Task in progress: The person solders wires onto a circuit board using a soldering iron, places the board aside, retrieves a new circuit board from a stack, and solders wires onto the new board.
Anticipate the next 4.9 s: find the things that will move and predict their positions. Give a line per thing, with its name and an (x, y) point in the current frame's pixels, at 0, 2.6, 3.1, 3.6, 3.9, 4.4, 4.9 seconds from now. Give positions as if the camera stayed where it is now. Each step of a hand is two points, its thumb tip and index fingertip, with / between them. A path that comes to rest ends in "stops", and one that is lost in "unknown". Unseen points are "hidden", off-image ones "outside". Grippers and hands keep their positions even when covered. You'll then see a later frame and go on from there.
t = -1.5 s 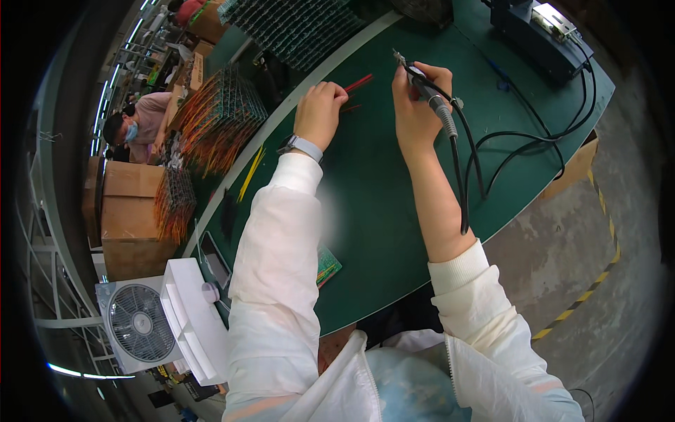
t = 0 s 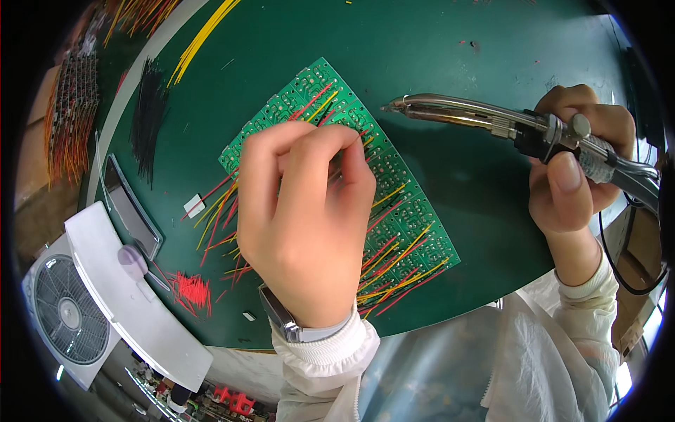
soldering iron with solder feed tube: (538, 133) (520, 159) (520, 159) (531, 160) (588, 122) hidden hidden
right hand: (553, 161)/(573, 104) (527, 192)/(556, 133) (525, 193)/(555, 132) (533, 191)/(561, 133) (599, 159)/(620, 111) unknown

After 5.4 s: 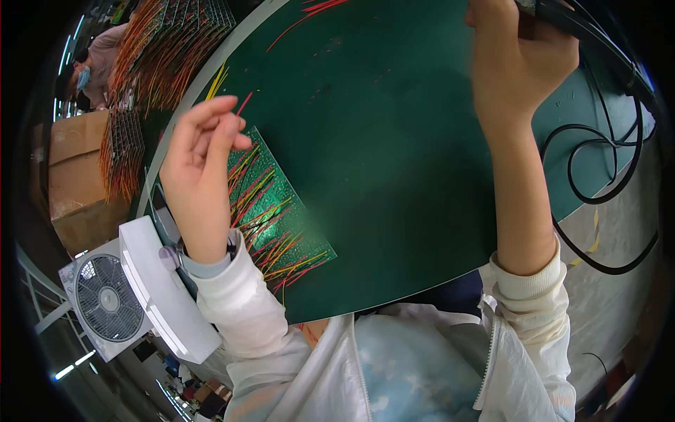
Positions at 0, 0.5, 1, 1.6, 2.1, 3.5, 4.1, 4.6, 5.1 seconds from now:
soldering iron with solder feed tube: (543, 7) (363, 209) (375, 210) (368, 214) (368, 212) (365, 214) (429, 247) (438, 253) (447, 251)
red wire: (241, 109) (283, 201) (281, 196) (284, 196) (287, 195) hidden hidden hidden hidden
red wire: hidden hidden hidden hidden hidden hidden hidden outside (358, 88)
left hand: (234, 116)/(236, 102) (287, 206)/(276, 200) (286, 199)/(280, 194) stops
right hand: outside (352, 226)/(379, 180) (374, 236)/(393, 183) (366, 241)/(381, 190) (368, 237)/(378, 187) (365, 236)/(378, 187) (412, 260)/(446, 224) (419, 246)/(436, 231) (422, 261)/(449, 229)

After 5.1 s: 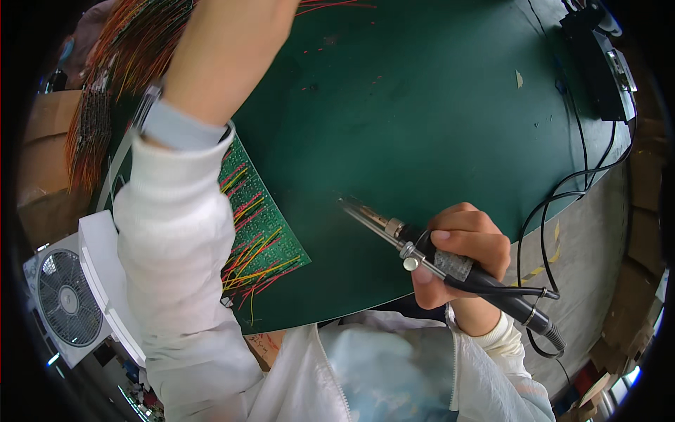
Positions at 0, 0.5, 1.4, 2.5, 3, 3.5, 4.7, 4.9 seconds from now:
soldering iron with solder feed tube: (435, 256) (400, 262) (372, 256) (362, 258) (371, 258) (374, 261) (369, 285) (398, 303)
red wire: (351, 93) (279, 225) (289, 219) hidden hidden (288, 219) hidden hidden
red wire: hidden hidden hidden hidden hidden hidden (355, 50) (341, 88)
left hand: outside (271, 236)/(260, 228) (275, 225)/(270, 220) unknown
right hand: (407, 266)/(439, 235) (378, 277)/(418, 244) (359, 278)/(396, 241) (352, 273)/(387, 241) (359, 275)/(389, 242) (362, 277)/(391, 246) (353, 283)/(372, 264) (366, 323)/(412, 286)

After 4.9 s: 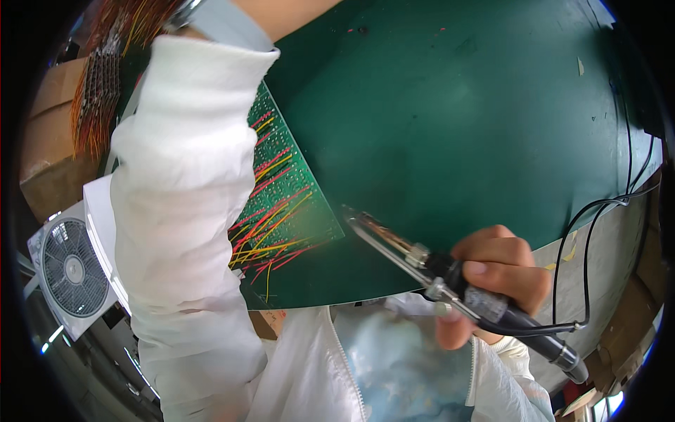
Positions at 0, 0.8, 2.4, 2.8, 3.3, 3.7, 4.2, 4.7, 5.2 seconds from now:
soldering iron with solder feed tube: (462, 289) (465, 251) (437, 271) (444, 270) (434, 265) (436, 265) (439, 264) (460, 253) (489, 209)
green circuit board with red and yellow wires: (272, 185) (272, 185) (272, 185) (272, 185) (272, 185) (272, 185) (272, 185) (272, 185) (265, 171)
red wire: (409, 39) (329, 216) (343, 213) (344, 212) (344, 212) (344, 212) (345, 211) (330, 216) hidden
left hand: outside (332, 214)/(328, 207) (326, 216)/(328, 213) (326, 216)/(328, 212) (325, 216)/(327, 212) (325, 215)/(327, 212) (328, 216)/(327, 212) (313, 221)/(311, 213) (289, 248)/(293, 227)
right hand: (420, 309)/(481, 271) (467, 272)/(495, 228) (414, 295)/(461, 254) (428, 305)/(473, 255) (424, 292)/(468, 250) (423, 290)/(468, 250) (425, 290)/(470, 249) (444, 263)/(483, 235) (469, 204)/(488, 199)

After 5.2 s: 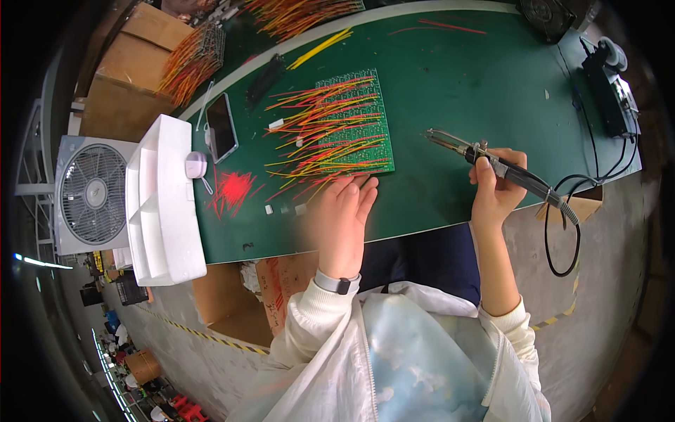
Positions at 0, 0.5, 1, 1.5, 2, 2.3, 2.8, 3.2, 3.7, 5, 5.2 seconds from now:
soldering iron with solder feed tube: (490, 161) (497, 159) (493, 176) (499, 191) (494, 197) (494, 198) (498, 198) (498, 192) (498, 189) stops
green circuit board with red and yellow wires: (353, 123) (342, 117) (284, 124) (195, 46) (199, 50) (201, 49) (205, 45) (204, 45) (204, 47) (197, 48) (197, 48)
left hand: (351, 189)/(354, 178) (327, 165)/(327, 153) (246, 181)/(249, 161) (162, 70)/(163, 66) (165, 78)/(166, 79) (195, 80)/(196, 79) (212, 81)/(213, 75) (213, 79)/(214, 72) (213, 81)/(215, 74) (206, 76)/(208, 70) (207, 78)/(209, 73)
right hand: (478, 158)/(489, 156) (483, 152)/(490, 153) (485, 170)/(495, 171) (487, 186)/(503, 189) (485, 194)/(501, 194) (486, 197)/(504, 197) (491, 195)/(509, 199) (492, 189)/(511, 194) (493, 188)/(505, 183) (492, 182)/(510, 186) (491, 181)/(508, 185)

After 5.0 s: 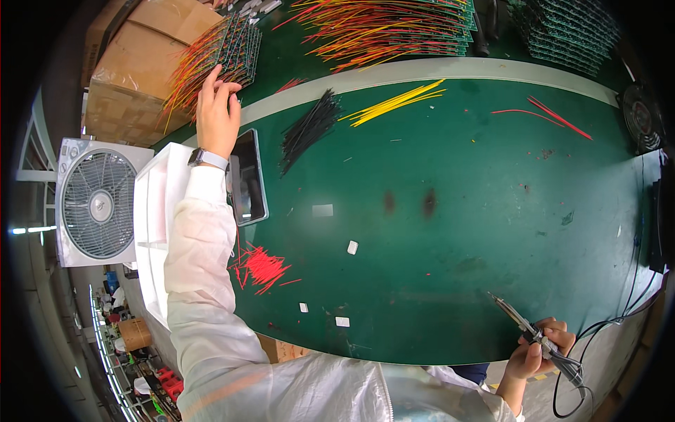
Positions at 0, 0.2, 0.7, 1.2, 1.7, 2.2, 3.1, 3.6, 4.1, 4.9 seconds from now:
soldering iron with solder feed tube: (540, 339) (539, 339) (529, 344) (515, 344) (519, 336) (536, 312) (563, 289) (570, 291) (562, 303) (563, 308)
green circuit board without wires: hidden hidden hidden hidden hidden hidden (417, 289) (441, 273) (450, 280) (450, 280)
left hand: (233, 95)/(236, 88) (234, 97)/(236, 91) (207, 80)/(212, 71) unknown
right hand: (538, 342)/(550, 334) (538, 342)/(549, 334) (520, 348)/(538, 335) (497, 338)/(515, 331) (496, 331)/(511, 321) (520, 304)/(529, 303) (555, 280)/(555, 285) (559, 279)/(560, 282) (555, 295)/(561, 293) (560, 307)/(567, 302)

